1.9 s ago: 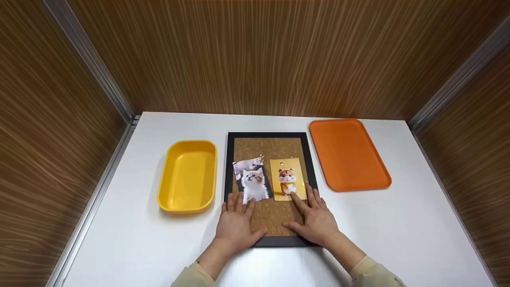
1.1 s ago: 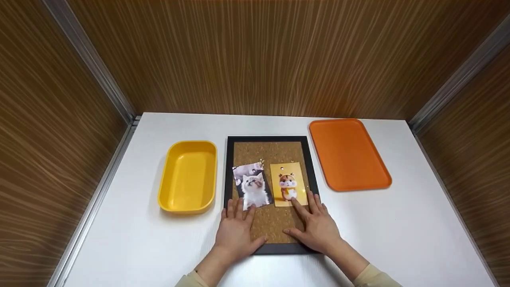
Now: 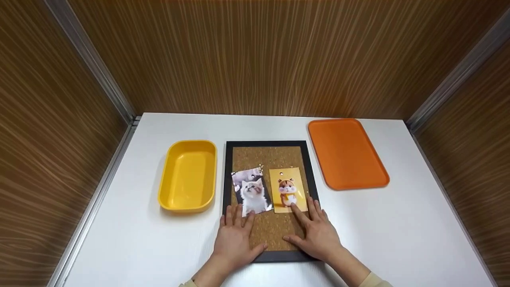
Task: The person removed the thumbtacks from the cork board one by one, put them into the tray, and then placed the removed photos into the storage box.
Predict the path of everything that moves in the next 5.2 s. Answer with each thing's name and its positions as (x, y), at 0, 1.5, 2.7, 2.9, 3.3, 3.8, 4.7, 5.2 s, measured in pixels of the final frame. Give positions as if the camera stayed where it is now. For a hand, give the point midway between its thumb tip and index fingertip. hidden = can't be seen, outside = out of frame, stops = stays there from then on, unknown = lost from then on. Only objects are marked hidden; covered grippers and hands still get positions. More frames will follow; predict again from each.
left hand: (264, 226) (282, 203) (287, 209) stops

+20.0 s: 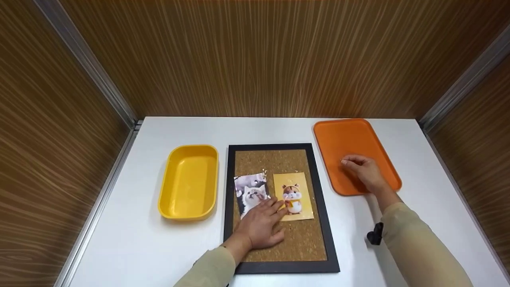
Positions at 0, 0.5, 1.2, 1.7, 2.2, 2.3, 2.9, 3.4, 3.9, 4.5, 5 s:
right hand: (346, 158) (345, 161) (341, 163) (341, 164) (340, 164) (340, 164) (343, 161) (350, 151) (345, 145) (318, 159) (307, 167)

